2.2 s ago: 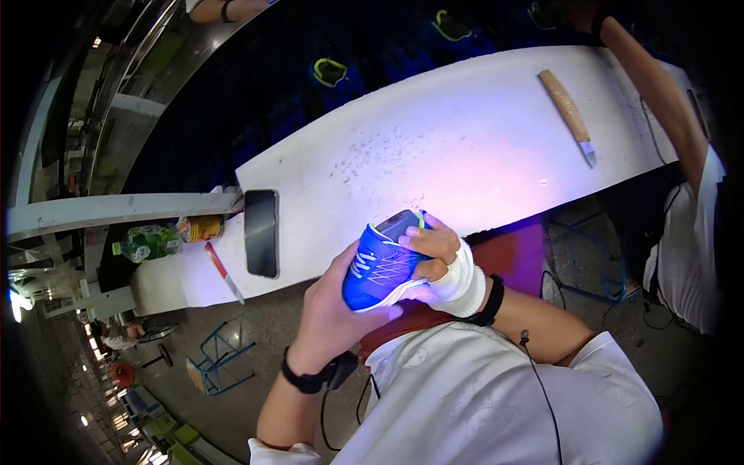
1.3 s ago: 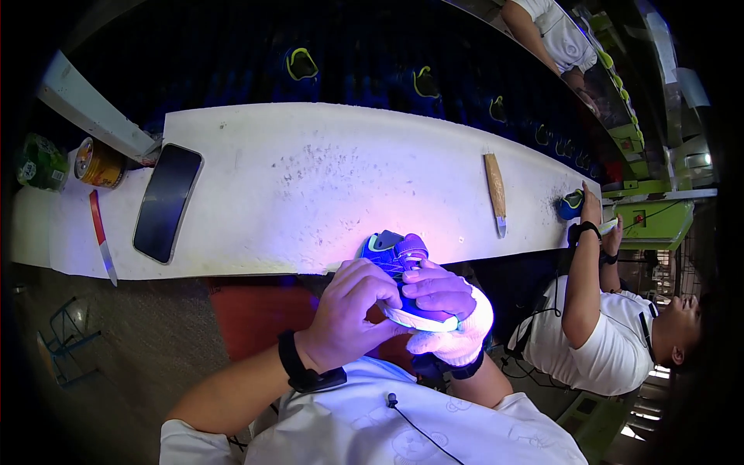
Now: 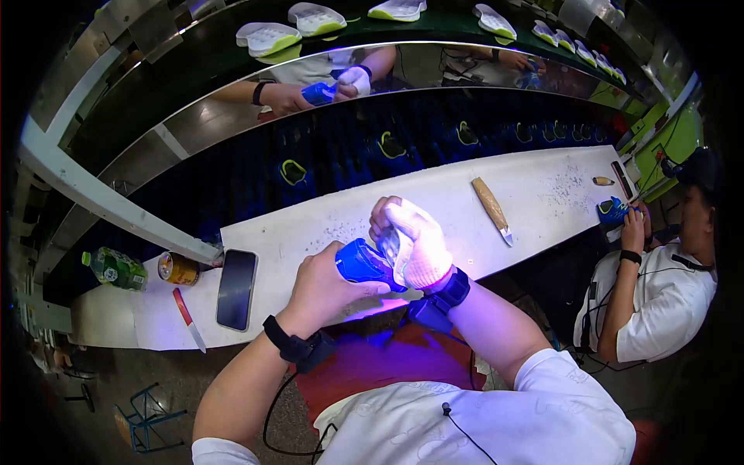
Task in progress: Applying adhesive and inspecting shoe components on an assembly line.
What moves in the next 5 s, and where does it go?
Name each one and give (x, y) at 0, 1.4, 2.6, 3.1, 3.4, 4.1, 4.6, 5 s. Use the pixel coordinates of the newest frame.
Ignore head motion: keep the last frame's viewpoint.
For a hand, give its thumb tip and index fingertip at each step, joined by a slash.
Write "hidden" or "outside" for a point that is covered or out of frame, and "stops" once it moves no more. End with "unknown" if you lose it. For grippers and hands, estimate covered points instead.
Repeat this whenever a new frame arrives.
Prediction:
blue shoe with white sole: (367, 265) (407, 248) hidden hidden hidden hidden hidden hidden
blue shoe upper on last: (293, 174) (293, 174) (350, 238) (364, 251) (387, 289) (393, 306) (387, 315) (374, 317)
white and lime sole: (316, 17) (316, 17) (289, 19) (457, 214) (455, 294) (403, 337) (398, 349) (389, 348)
left hand: (385, 290)/(352, 265) (338, 325)/(304, 263) (340, 248)/(345, 243) (374, 254)/(353, 248) (397, 294)/(383, 269) (395, 344)/(380, 333) (391, 360)/(365, 349) (357, 344)/(362, 334)
right hand: (390, 206)/(387, 224) (427, 270)/(431, 208) (270, 58)/(279, 64) (466, 240)/(463, 209) (458, 287)/(464, 274) (411, 337)/(418, 328) (398, 358)/(417, 340) (382, 360)/(398, 338)

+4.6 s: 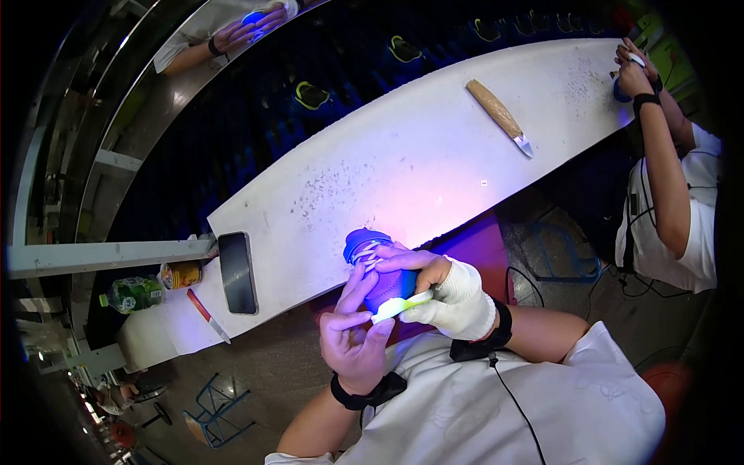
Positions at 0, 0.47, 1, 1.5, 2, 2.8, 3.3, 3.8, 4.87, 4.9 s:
blue shoe upper on last: (379, 267) (382, 262) (354, 280) (336, 289) (392, 255) (396, 244) (320, 254) (318, 224) (329, 281) (329, 280)
white and lime sole: (399, 307) (384, 310) (358, 323) (362, 319) (421, 299) (449, 269) (375, 234) (352, 205) (364, 287) (365, 283)
left hand: (396, 319)/(363, 310) (344, 313)/(354, 296) (368, 334)/(338, 318) (361, 322)/(314, 291) (400, 309)/(389, 276) (442, 283)/(419, 262) (378, 257)/(346, 207) (372, 236)/(334, 220) (368, 285)/(341, 256) (361, 281)/(336, 257)
right hand: (403, 316)/(423, 290) (387, 319)/(404, 288) (374, 318)/(380, 278) (365, 312)/(365, 302) (412, 320)/(402, 287) (457, 287)/(458, 245) (376, 231)/(364, 172) (328, 159)/(335, 173) (382, 284)/(348, 241) (381, 283)/(342, 242)

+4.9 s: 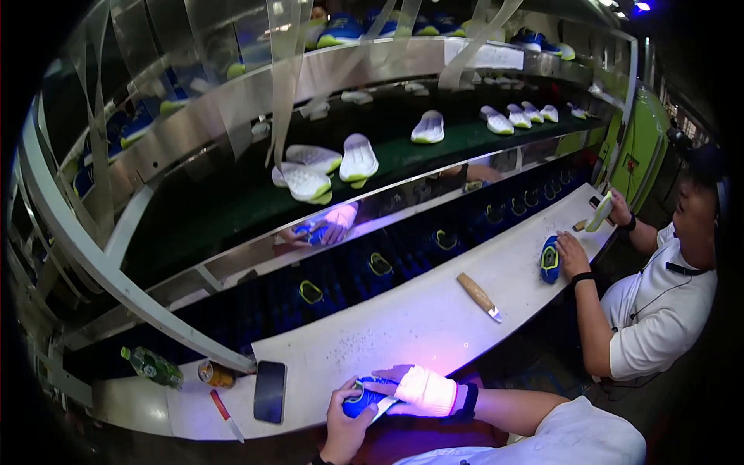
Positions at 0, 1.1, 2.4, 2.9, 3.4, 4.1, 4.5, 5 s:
blue shoe upper on last: (365, 396) (341, 27) hidden hidden hidden hidden hidden hidden
white and lime sole: (385, 406) (340, 47) hidden hidden hidden hidden hidden hidden
blue shoe upper on last: (310, 293) hidden (390, 384) (395, 376) (397, 389) (388, 394) (371, 407) (362, 410)
white and lime sole: (358, 159) (358, 159) (449, 364) (409, 398) (408, 412) (392, 421) (378, 429) (377, 429)
left hand: (379, 408)/(362, 391) (317, 289)/(310, 289) (393, 386)/(385, 370) (388, 402)/(383, 396) (400, 421)/(380, 421) (363, 417)/(365, 411) (374, 445)/(355, 426) (372, 437)/(340, 410)
right hand: (394, 410)/(371, 378) (362, 4)/outside (443, 359)/(443, 343) (413, 398)/(418, 391) (408, 417)/(417, 406) (398, 423)/(402, 409) (384, 432)/(391, 408) (376, 431)/(383, 419)

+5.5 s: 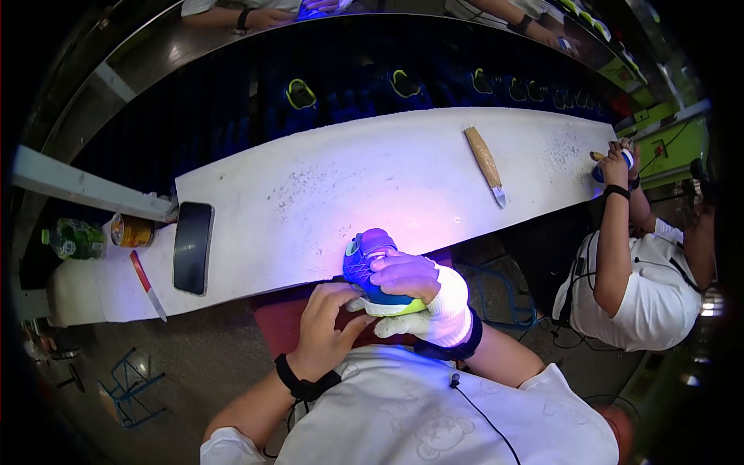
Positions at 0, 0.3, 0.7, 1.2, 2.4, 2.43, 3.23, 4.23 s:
blue shoe upper on last: (375, 270) (376, 269) (399, 258) (353, 232) (394, 251) (396, 251) hidden hidden
white and lime sole: (391, 307) (402, 301) (420, 285) (391, 229) (418, 260) (418, 265) hidden hidden
blue shoe upper on last: (300, 95) (300, 95) (300, 95) (300, 95) (300, 95) (300, 95) (264, 114) (314, 224)
left hand: (365, 312)/(358, 286) (395, 303)/(373, 294) (406, 294)/(383, 271) (366, 258)/(351, 201) (394, 280)/(386, 222) (389, 285)/(387, 225) (264, 95)/(237, 83) (303, 239)/(291, 208)
right hand: (376, 334)/(384, 289) (380, 331)/(392, 279) (420, 300)/(436, 263) (372, 240)/(367, 188) (440, 265)/(399, 195) (438, 291)/(404, 192) unknown

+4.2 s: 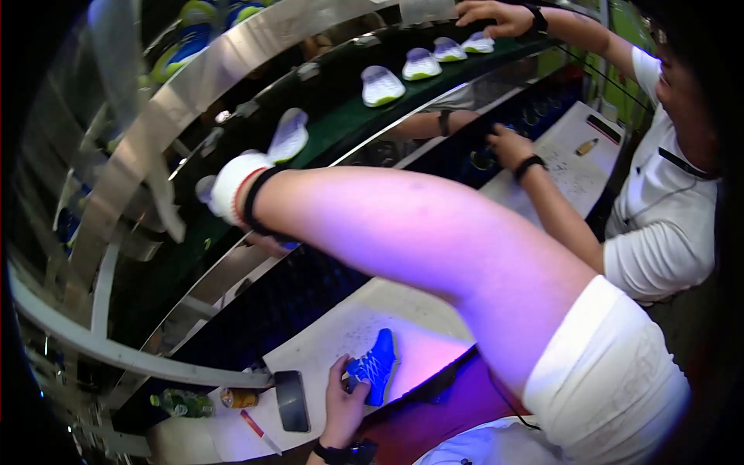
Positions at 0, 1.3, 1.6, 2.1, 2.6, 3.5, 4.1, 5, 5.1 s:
blue shoe upper on last: (372, 366) (403, 379) (395, 378) (402, 392) (394, 396) (368, 414) (421, 381) (435, 369) (439, 361)
white and lime sole: hidden (433, 399) (413, 400) (421, 414) (412, 426) (379, 438) (434, 403) (441, 385) (440, 378)
left hand: (365, 380)/(350, 361) (409, 396)/(387, 396) (390, 406)/(389, 403) (420, 424)/(398, 423) (406, 429)/(390, 414) (384, 434)/(351, 405) (410, 420)/(404, 390) (456, 391)/(427, 381) (436, 398)/(417, 382)
right hand: (247, 223)/(232, 201) (429, 407)/(437, 395) (414, 403)/(422, 389) (422, 423)/(434, 405) (413, 431)/(427, 415) (386, 424)/(394, 408) (429, 424)/(424, 386) (463, 390)/(459, 366) (467, 359)/(464, 341)

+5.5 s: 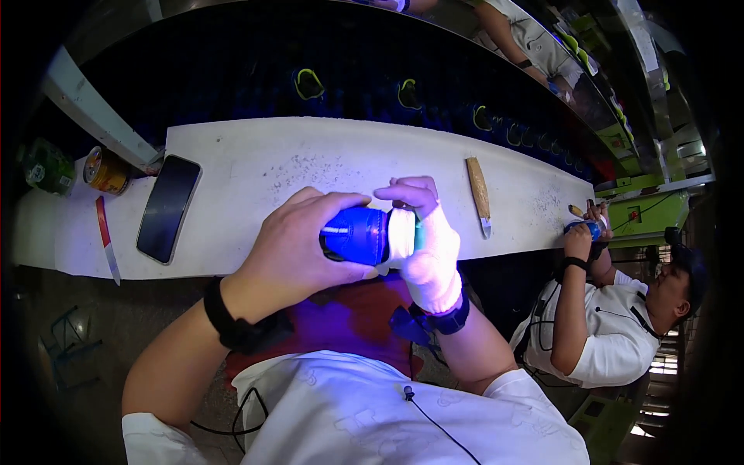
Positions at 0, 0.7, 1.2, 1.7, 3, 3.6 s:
blue shoe upper on last: (355, 236) (366, 209) (379, 290) (317, 261) hidden hidden
white and lime sole: (401, 235) (389, 207) (361, 251) (336, 291) hidden hidden
blue shoe upper on last: (308, 85) (308, 85) (308, 85) (308, 85) (283, 102) (338, 195)
left hand: (365, 277)/(367, 208) (381, 235)/(335, 203) (369, 271)/(370, 252) (317, 277)/(304, 233) (288, 87)/(282, 92) (342, 214)/(327, 186)
right hand: (392, 256)/(383, 196) (374, 154)/(368, 172) (392, 280)/(384, 265) (348, 286)/(339, 227) (495, 22)/(504, 5) (548, 15)/(547, 1)

